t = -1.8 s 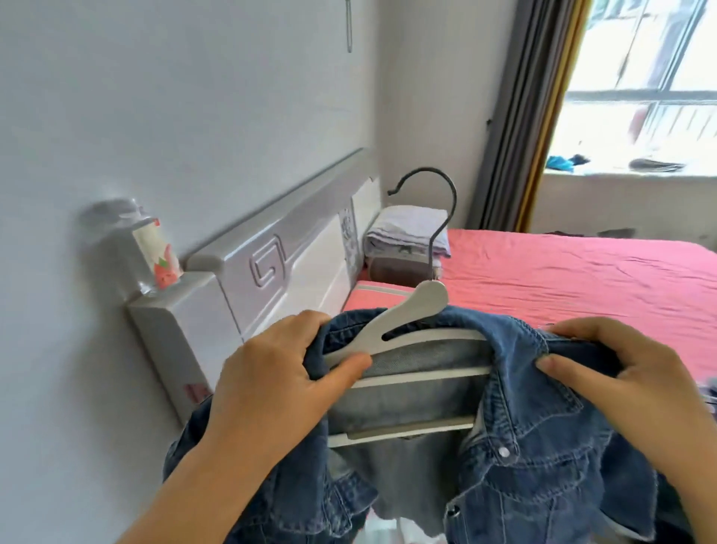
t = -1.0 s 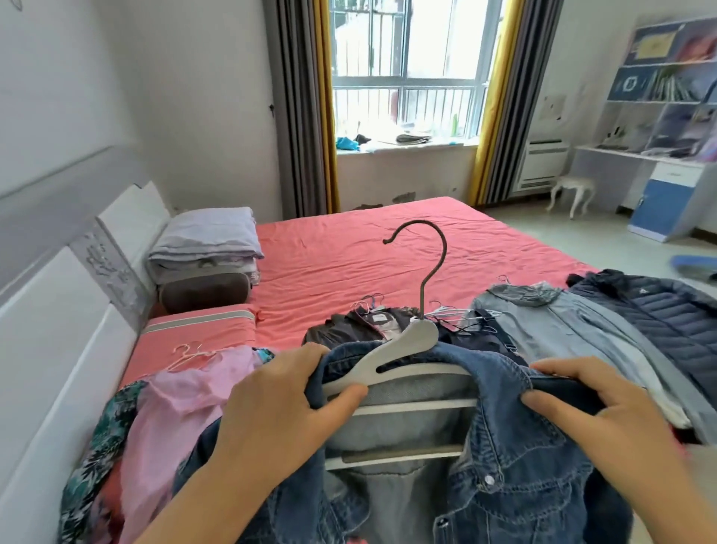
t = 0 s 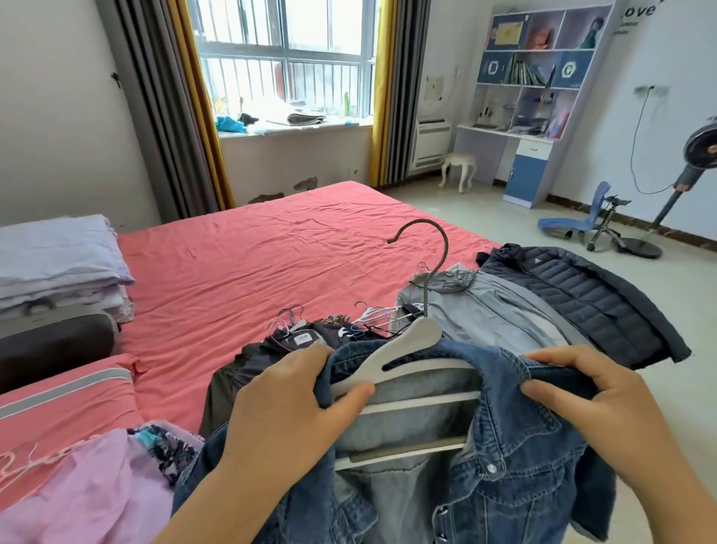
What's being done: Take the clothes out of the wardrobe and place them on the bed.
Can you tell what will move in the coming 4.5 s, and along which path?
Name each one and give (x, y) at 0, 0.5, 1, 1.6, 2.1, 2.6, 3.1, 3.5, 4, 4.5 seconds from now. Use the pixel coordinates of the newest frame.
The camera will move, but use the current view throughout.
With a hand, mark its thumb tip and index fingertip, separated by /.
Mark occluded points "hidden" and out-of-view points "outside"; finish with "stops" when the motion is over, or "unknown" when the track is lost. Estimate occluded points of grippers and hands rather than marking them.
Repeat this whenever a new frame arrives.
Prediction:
blue denim jacket on white hanger: (409, 471) (482, 370) (556, 303) (479, 300) (474, 322) (474, 322) (474, 322) hidden hidden hidden
left hand: (369, 391)/(340, 381) (474, 282)/(444, 280) (549, 235)/(516, 247) (465, 253)/(456, 258) (443, 269)/(432, 265) (454, 262)/(446, 260) (407, 312)/(384, 313) outside unknown
right hand: (522, 394)/(529, 365) (585, 307)/(595, 285) (613, 248)/(617, 230) (503, 254)/(506, 247) (479, 270)/(478, 262) (484, 259)/(485, 253) (433, 302)/(436, 294) (273, 453)/(274, 434) outside unknown

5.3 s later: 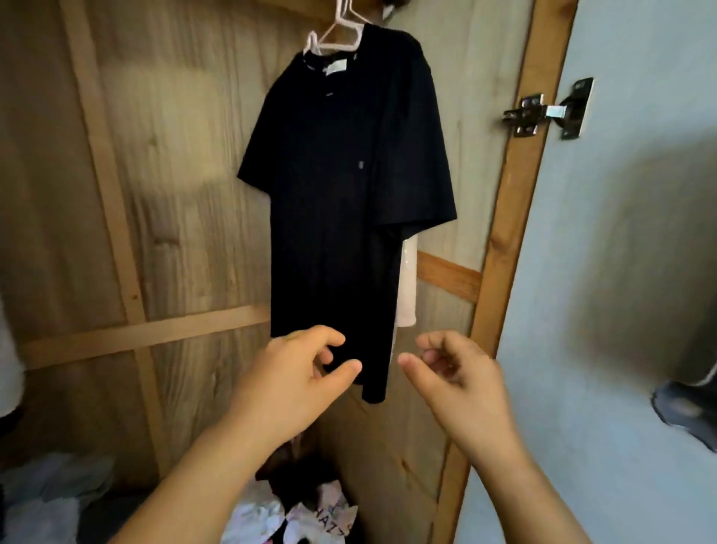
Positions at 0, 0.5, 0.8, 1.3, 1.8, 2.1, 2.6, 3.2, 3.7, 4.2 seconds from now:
black T-shirt on pink hanger: (342, 202) (342, 202) (342, 202) (354, 162) (355, 152) (356, 159) (375, 247) (454, 413) outside hidden
left hand: (359, 360)/(350, 335) (318, 186)/(309, 172) (306, 117)/(301, 109) (303, 82)/(297, 79) (288, 66)/(283, 62) (289, 61)/(284, 53) (321, 105)/(313, 90) (418, 250)/(417, 251) outside unknown
right hand: (400, 357)/(409, 348) (364, 165)/(369, 163) (377, 49)/(383, 53) (374, 38)/(389, 30) (385, 20)/(395, 21) (388, 19)/(398, 20) (410, 112)/(419, 114) (576, 329)/(577, 323) unknown

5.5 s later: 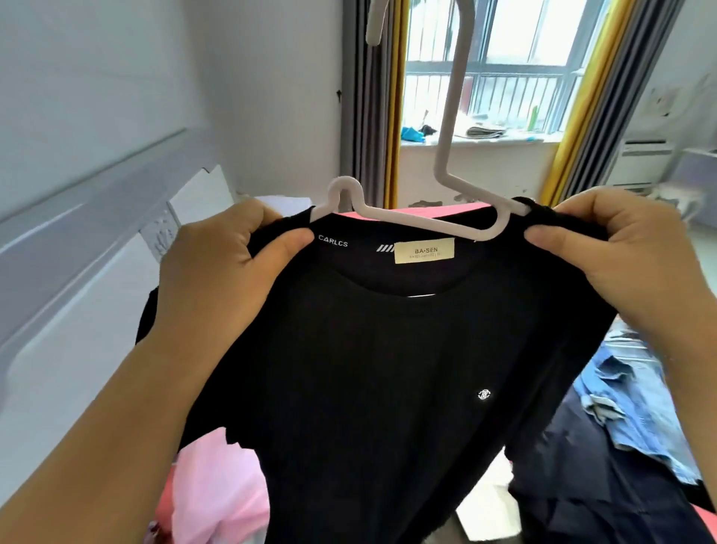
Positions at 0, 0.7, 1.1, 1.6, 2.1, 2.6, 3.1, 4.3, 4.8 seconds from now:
black T-shirt on pink hanger: (375, 387) (570, 351) outside outside outside outside (676, 356) (623, 382) (623, 382)
left hand: (312, 222)/(299, 222) (553, 221)/(538, 219) (712, 250)/(689, 249) outside outside outside (627, 316)/(624, 316) (563, 352)/(548, 346) (522, 441)/(507, 433)
right hand: (522, 231)/(540, 226) outside outside outside outside outside (697, 328)/(704, 324) (602, 342)/(596, 335) (538, 402)/(518, 388)

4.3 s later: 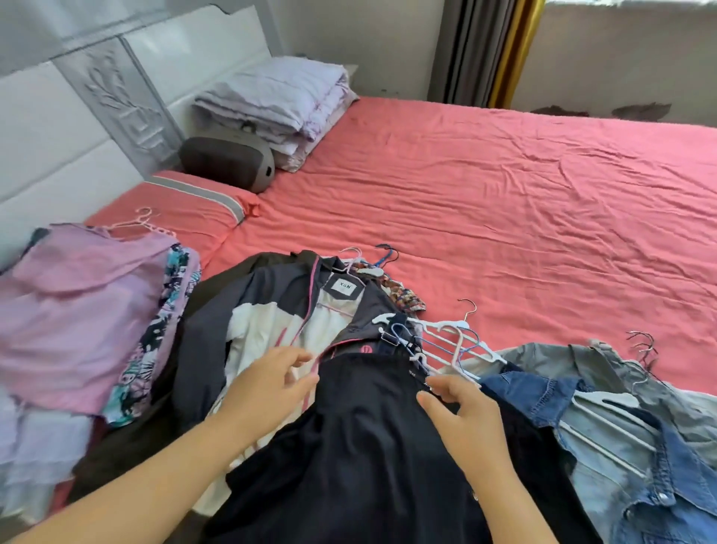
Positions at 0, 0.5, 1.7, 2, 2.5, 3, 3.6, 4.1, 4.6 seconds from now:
left hand: (317, 372)/(316, 354) outside unknown
right hand: (420, 396)/(422, 380) (11, 414)/(30, 379) unknown

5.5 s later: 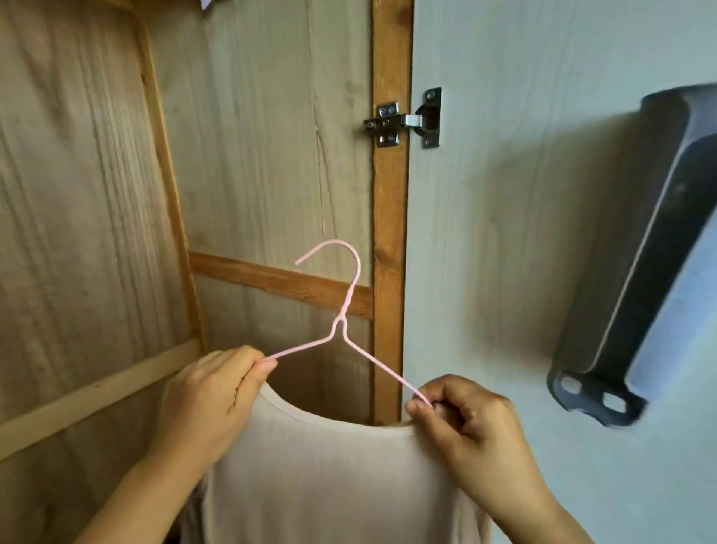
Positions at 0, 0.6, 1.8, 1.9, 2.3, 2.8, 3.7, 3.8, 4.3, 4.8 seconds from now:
beige sequin dress on pink wire hanger: (336, 494) outside hidden hidden hidden hidden hidden hidden hidden hidden
left hand: (269, 353)/(261, 374) outside/(618, 527) unknown
right hand: (409, 407)/(415, 418) outside unknown

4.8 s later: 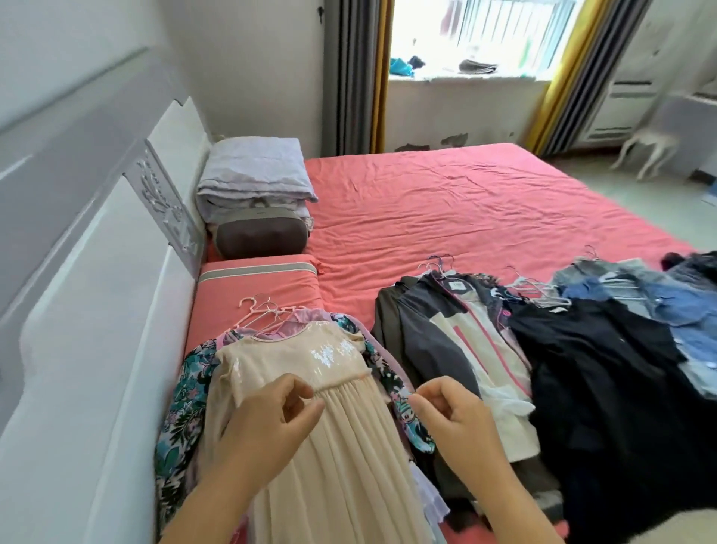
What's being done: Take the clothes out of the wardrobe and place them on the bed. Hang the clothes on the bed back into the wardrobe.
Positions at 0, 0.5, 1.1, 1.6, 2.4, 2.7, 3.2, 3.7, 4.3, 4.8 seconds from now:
left hand: (323, 402)/(316, 403) (433, 377)/(430, 375) (528, 313)/(530, 304) (585, 316)/(589, 308) outside outside outside outside outside outside/(715, 251)
right hand: (409, 398)/(414, 408) (514, 393)/(519, 396) (582, 319)/(584, 320) (668, 332)/(671, 331) outside outside outside outside outside outside

